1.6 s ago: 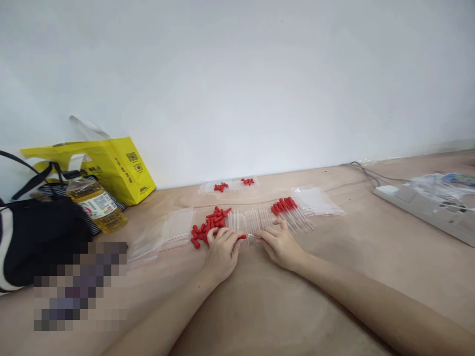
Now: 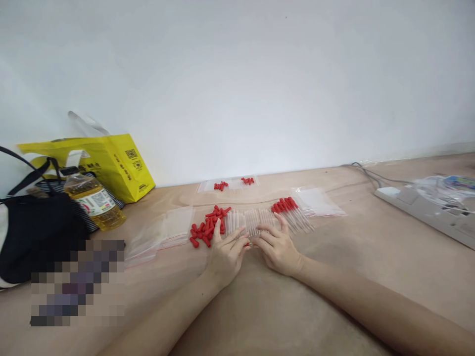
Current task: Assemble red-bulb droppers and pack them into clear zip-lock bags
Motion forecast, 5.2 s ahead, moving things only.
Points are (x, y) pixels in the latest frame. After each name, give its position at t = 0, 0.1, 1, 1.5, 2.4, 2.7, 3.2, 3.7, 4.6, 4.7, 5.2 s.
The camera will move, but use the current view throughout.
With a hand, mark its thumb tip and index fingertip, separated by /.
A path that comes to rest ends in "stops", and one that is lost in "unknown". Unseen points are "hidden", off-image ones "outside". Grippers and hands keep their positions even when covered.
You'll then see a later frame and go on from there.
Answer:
red rubber bulb: (246, 247) (246, 247) (246, 247) (248, 229) (276, 209) stops
clear glass dropper tube: (257, 245) (257, 245) (257, 246) (263, 230) hidden hidden hidden hidden hidden hidden hidden
clear glass dropper tube: hidden hidden hidden hidden hidden hidden hidden (262, 223) (255, 234) (255, 235) (256, 239)
left hand: (246, 244)/(252, 246) (247, 243)/(253, 246) (248, 245)/(251, 248) (245, 246)/(242, 227) (230, 240)/(226, 231) (217, 234)/(222, 230) (221, 231)/(222, 232) (237, 236)/(238, 233) (242, 236)/(243, 233) (242, 236)/(243, 235) (243, 240)/(244, 244)
right hand: (260, 243)/(255, 245) (258, 243)/(253, 245) (258, 246)/(254, 248) (264, 230)/(265, 230) (284, 214)/(285, 217) (273, 217)/(279, 219) (273, 216)/(275, 218) (267, 226)/(260, 222) (264, 239)/(252, 237) (263, 240)/(251, 238) (262, 239)/(254, 242)

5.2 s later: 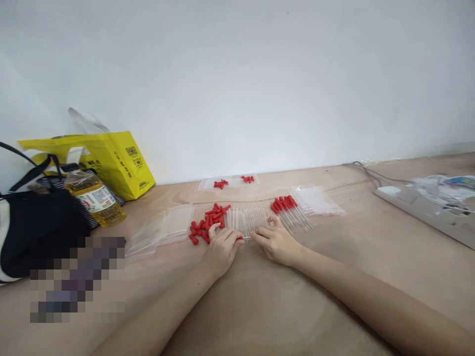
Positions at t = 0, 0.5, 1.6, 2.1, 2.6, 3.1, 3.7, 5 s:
red rubber bulb: (240, 238) (241, 235) (244, 242) (242, 238) (245, 242) (247, 225) (272, 208) (266, 212)
clear glass dropper tube: (255, 236) (254, 234) (255, 240) (258, 237) (257, 242) (262, 226) hidden (274, 223)
left hand: (242, 238)/(243, 242) (243, 236)/(245, 234) (247, 241)/(252, 240) (245, 242)/(245, 228) (247, 240)/(250, 242) (243, 236)/(243, 223) (227, 228)/(228, 223) (221, 223)/(220, 223)
right hand: (261, 236)/(253, 240) (260, 235)/(252, 232) (257, 241)/(252, 242) (257, 237)/(254, 239) (258, 240)/(251, 243) (263, 227)/(263, 228) (279, 216)/(277, 217) (270, 223)/(272, 230)

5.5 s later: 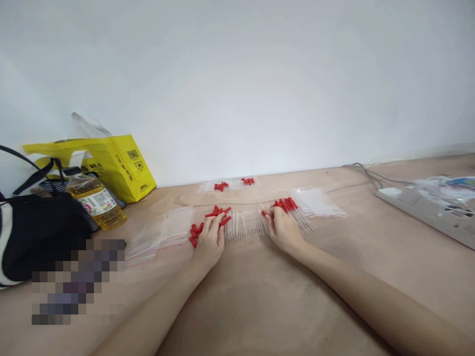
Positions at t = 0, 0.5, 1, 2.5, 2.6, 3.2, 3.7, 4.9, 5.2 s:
red rubber bulb: (225, 222) (234, 231) (237, 234) (242, 240) (242, 242) (242, 239) (241, 239) (270, 210) (270, 210)
clear glass dropper tube: (266, 215) (253, 229) (252, 234) (254, 241) (254, 242) (255, 240) (257, 239) hidden hidden
left hand: (222, 226)/(226, 215) (234, 234)/(238, 232) (238, 235)/(243, 234) (243, 239)/(248, 238) (243, 241)/(248, 240) (244, 240)/(247, 236) (244, 239)/(244, 242) (224, 231)/(222, 223) (221, 229)/(220, 226)
right hand: (268, 216)/(269, 219) (268, 236)/(252, 230) (261, 236)/(251, 234) (259, 240)/(253, 242) (260, 241)/(253, 245) (260, 238)/(252, 243) (258, 239)/(253, 243) (275, 220)/(276, 223) (274, 218)/(275, 218)

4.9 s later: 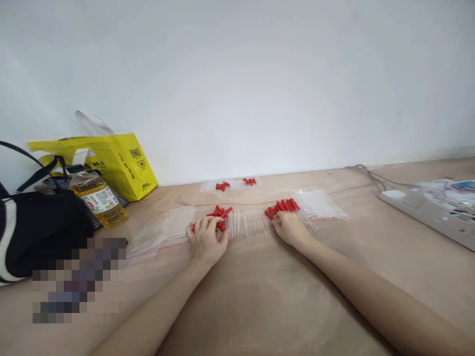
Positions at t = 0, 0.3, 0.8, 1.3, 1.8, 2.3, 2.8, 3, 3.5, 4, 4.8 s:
red rubber bulb: hidden hidden (216, 230) (217, 229) (245, 249) (239, 235) (240, 236) (242, 237) (244, 242) (245, 244) (245, 240)
clear glass dropper tube: hidden hidden hidden (265, 214) (260, 224) (255, 230) (254, 236) (255, 236) (256, 242) (256, 243) (257, 239)
left hand: (225, 230)/(223, 223) (222, 228)/(221, 225) (223, 225)/(219, 229) (221, 225)/(221, 226) (247, 251)/(248, 242) (240, 237)/(242, 236) (241, 236)/(245, 237) (241, 238)/(246, 238) (243, 242)/(247, 243) (245, 242)/(249, 245) (246, 242)/(250, 237)
right hand: (277, 220)/(278, 224) (276, 219)/(277, 219) (268, 221)/(271, 221) (266, 215)/(272, 220) (268, 229)/(259, 224) (271, 238)/(254, 228) (259, 241)/(252, 236) (263, 240)/(252, 237) (263, 243)/(254, 243) (263, 244)/(252, 245) (261, 237)/(255, 239)

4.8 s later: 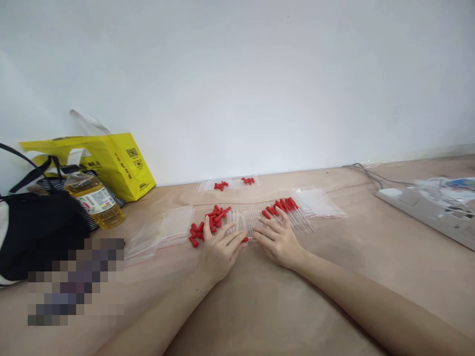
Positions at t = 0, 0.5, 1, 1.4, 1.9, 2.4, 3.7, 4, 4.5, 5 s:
red rubber bulb: (244, 239) (245, 243) (242, 239) (276, 213) (271, 211) hidden hidden hidden hidden hidden
red rubber bulb: hidden hidden hidden hidden hidden hidden (232, 229) (237, 233) (238, 240) (239, 242)
clear glass dropper tube: hidden hidden hidden hidden hidden hidden (247, 232) (250, 233) (252, 237) (252, 241)
left hand: (245, 242)/(249, 237) (246, 242)/(247, 245) (244, 240)/(245, 235) (223, 228)/(223, 220) (217, 231)/(217, 227) (215, 229)/(216, 229) (233, 232)/(238, 227) (235, 234)/(240, 234) (243, 241)/(244, 234) (244, 242)/(244, 243)
right hand: (260, 236)/(254, 238) (259, 241)/(251, 243) (261, 235)/(257, 237) (277, 218)/(278, 217) (273, 215)/(278, 217) (269, 217)/(274, 218) (259, 232)/(262, 234) (262, 234)/(258, 234) (261, 238)/(252, 235) (259, 241)/(251, 240)

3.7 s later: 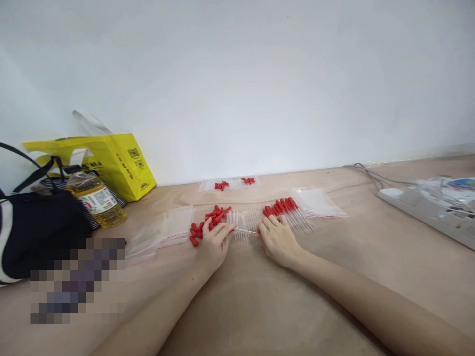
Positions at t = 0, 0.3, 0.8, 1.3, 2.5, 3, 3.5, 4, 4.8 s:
red rubber bulb: (232, 228) (237, 233) (238, 240) (239, 241) (241, 241) (241, 242) (239, 237) (267, 213) (265, 213)
clear glass dropper tube: (247, 231) (250, 233) (252, 237) (252, 240) (254, 239) (254, 240) (254, 235) hidden hidden
left hand: (233, 231)/(238, 227) (235, 234)/(240, 234) (243, 241)/(244, 234) (244, 241)/(243, 243) (246, 241)/(244, 241) (244, 241)/(245, 243) (243, 238)/(243, 234) (223, 230)/(223, 224) (211, 225)/(211, 220)
right hand: (259, 232)/(262, 234) (262, 234)/(258, 233) (260, 237)/(251, 235) (259, 240)/(250, 240) (255, 237)/(251, 234) (260, 239)/(254, 241) (260, 234)/(258, 235) (280, 218)/(279, 223) (268, 223)/(270, 224)

